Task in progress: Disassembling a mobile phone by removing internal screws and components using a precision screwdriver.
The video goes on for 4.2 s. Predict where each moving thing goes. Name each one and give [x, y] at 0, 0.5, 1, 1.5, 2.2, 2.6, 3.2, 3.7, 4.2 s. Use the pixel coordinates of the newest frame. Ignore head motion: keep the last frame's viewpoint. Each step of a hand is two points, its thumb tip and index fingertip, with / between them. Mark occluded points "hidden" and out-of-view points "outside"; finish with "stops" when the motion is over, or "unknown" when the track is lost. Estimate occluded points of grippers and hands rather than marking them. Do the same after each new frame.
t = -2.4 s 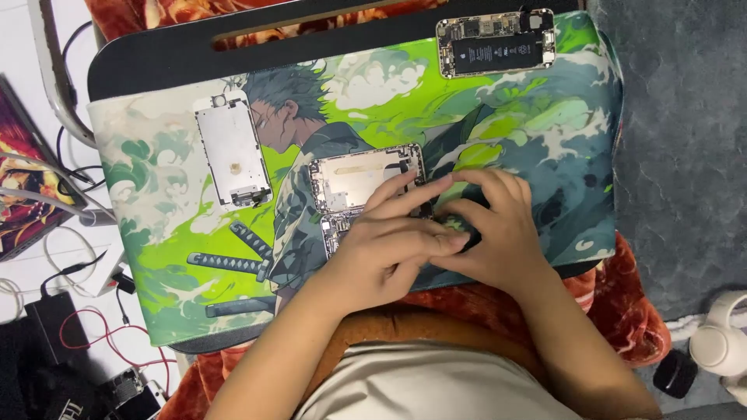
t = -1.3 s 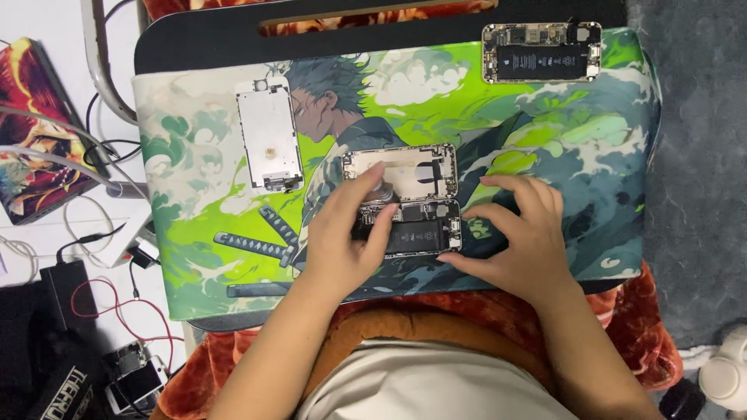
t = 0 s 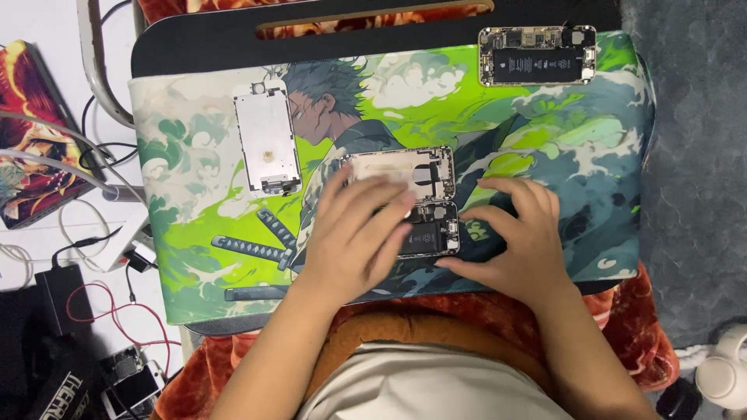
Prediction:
precision screwdriver: [407, 212] [409, 219] [414, 208] hidden hidden [395, 202] [407, 209] [420, 209] hidden
left hand: [410, 222]/[412, 198] [414, 230]/[393, 191] [418, 214]/[423, 189] [427, 220]/[450, 199] [427, 225]/[442, 204] [406, 207]/[389, 177] [416, 217]/[398, 184] [424, 217]/[423, 189] [435, 239]/[464, 222]
right hand: [436, 262]/[463, 222] [439, 231]/[434, 231] [483, 210]/[482, 222] [458, 221]/[459, 221] [463, 228]/[472, 229] [459, 221]/[452, 221] [457, 219]/[453, 218] [467, 218]/[464, 220] [464, 220]/[465, 223]

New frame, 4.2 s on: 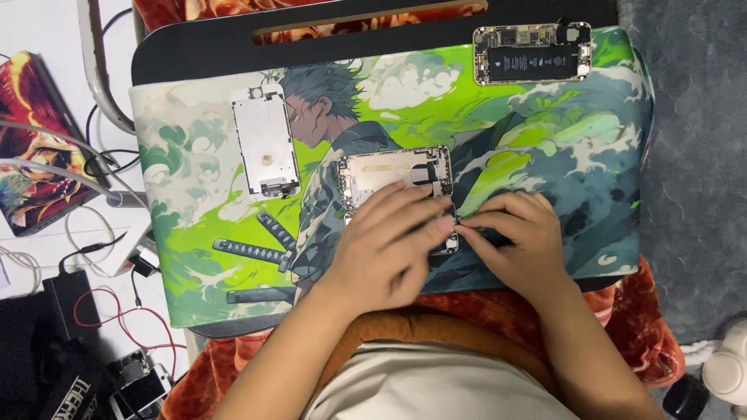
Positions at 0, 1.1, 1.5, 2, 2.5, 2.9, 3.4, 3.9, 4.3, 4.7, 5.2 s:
precision screwdriver: hidden [416, 214] [414, 217] [431, 217] [432, 218] [434, 218] [436, 219] [434, 217] [431, 216] [429, 221] [444, 244]
left hand: [431, 239]/[459, 221] [430, 227]/[420, 194] [425, 227]/[406, 199] [440, 229]/[440, 198] [448, 247]/[480, 232] [429, 266]/[474, 246] [447, 234]/[459, 219] [440, 231]/[445, 199] [437, 229]/[428, 194] [438, 232]/[420, 199] [447, 254]/[458, 230]

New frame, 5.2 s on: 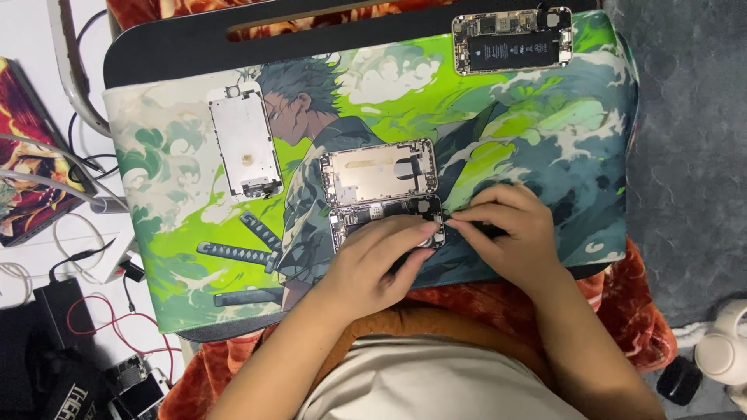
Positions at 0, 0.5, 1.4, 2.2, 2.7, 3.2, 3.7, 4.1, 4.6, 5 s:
precision screwdriver: [426, 239] [428, 240] [438, 256] [421, 238] [428, 239] [432, 256] [424, 244] [418, 235] [427, 238] [435, 241]
left hand: [430, 249]/[439, 225] [432, 248]/[443, 223] [412, 282]/[458, 273] [427, 248]/[430, 219] [429, 247]/[441, 225] [411, 282]/[456, 277] [433, 267]/[451, 248] [427, 247]/[425, 214] [430, 247]/[440, 221] [430, 253]/[435, 234]
right hand: [452, 212]/[452, 214] [449, 212]/[448, 215] [451, 214]/[450, 219] [448, 224]/[447, 229] [449, 224]/[449, 228] [448, 222]/[448, 228] [445, 230]/[449, 231] [447, 224]/[446, 227] stops

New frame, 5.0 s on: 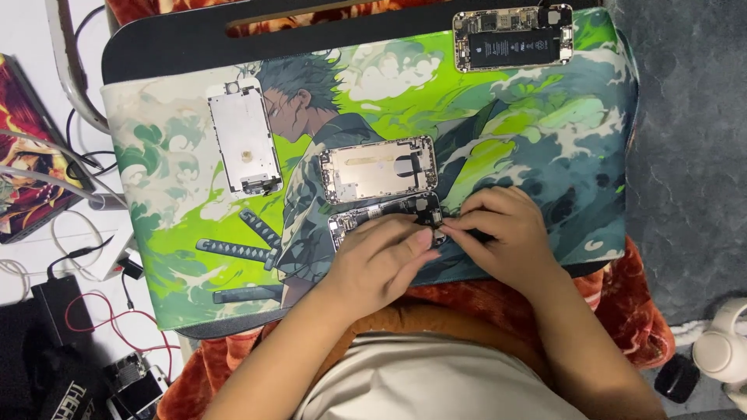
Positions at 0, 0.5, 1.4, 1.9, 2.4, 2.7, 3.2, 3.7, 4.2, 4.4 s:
precision screwdriver: [435, 238] hidden hidden [417, 230] [382, 199] [384, 196] [417, 236] stops
left hand: [430, 250]/[435, 231] [417, 275]/[456, 265] [430, 254]/[446, 238] [429, 241]/[419, 206] [392, 206]/[379, 176] [392, 201]/[383, 175] [429, 245]/[428, 218] stops

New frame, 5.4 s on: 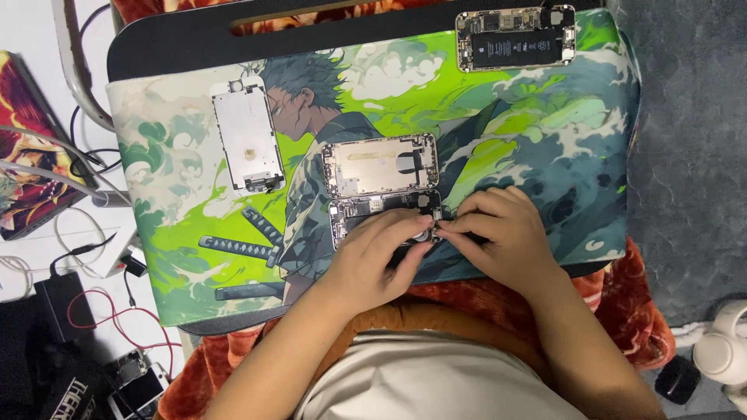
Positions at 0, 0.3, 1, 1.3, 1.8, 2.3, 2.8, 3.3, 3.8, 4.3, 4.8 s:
precision screwdriver: [420, 234] [417, 232] [408, 231] [412, 227] [470, 220] [424, 211] [396, 222] [401, 224] [402, 225] [396, 235] [400, 235]
left hand: [430, 243]/[434, 217] [425, 241]/[424, 214] [425, 237]/[403, 217] [424, 236]/[413, 208] [482, 236]/[474, 204] [440, 220]/[405, 205] [408, 228]/[375, 221] [418, 231]/[392, 218] [415, 231]/[397, 210] [409, 239]/[394, 216] [411, 240]/[395, 231]
right hand: [441, 224]/[448, 233] [441, 225]/[448, 234] [448, 223]/[448, 227] [465, 206]/[463, 227] [536, 227]/[538, 235] [479, 214]/[474, 217] [447, 220]/[445, 230] [436, 227]/[439, 232] [444, 229]/[442, 231] [444, 229]/[442, 227] [453, 220]/[446, 221]

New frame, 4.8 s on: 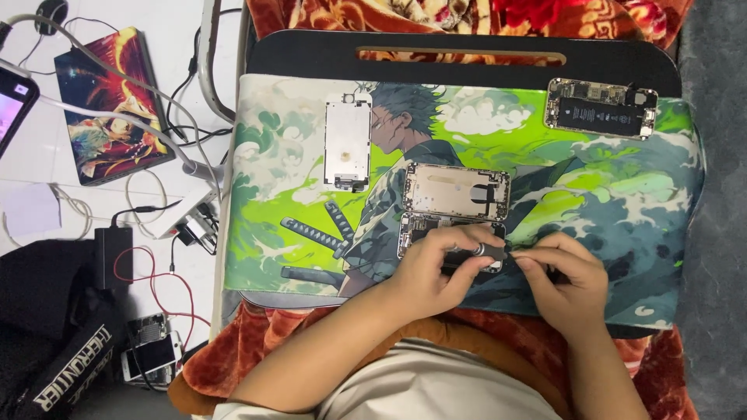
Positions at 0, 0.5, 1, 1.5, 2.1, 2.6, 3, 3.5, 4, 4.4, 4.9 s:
precision screwdriver: [482, 250] [483, 247] [482, 246] [492, 245] [512, 269] [514, 266] [489, 239] [499, 246] [494, 243] [492, 242] [489, 239]
left hand: [491, 256]/[480, 245] [494, 253]/[475, 242] [495, 258]/[494, 224] [496, 258]/[494, 229] [490, 288]/[536, 291] [502, 268]/[534, 262] [493, 250]/[497, 218] [501, 256]/[514, 230] [498, 255]/[509, 228] [497, 255]/[505, 227] [492, 249]/[486, 216]

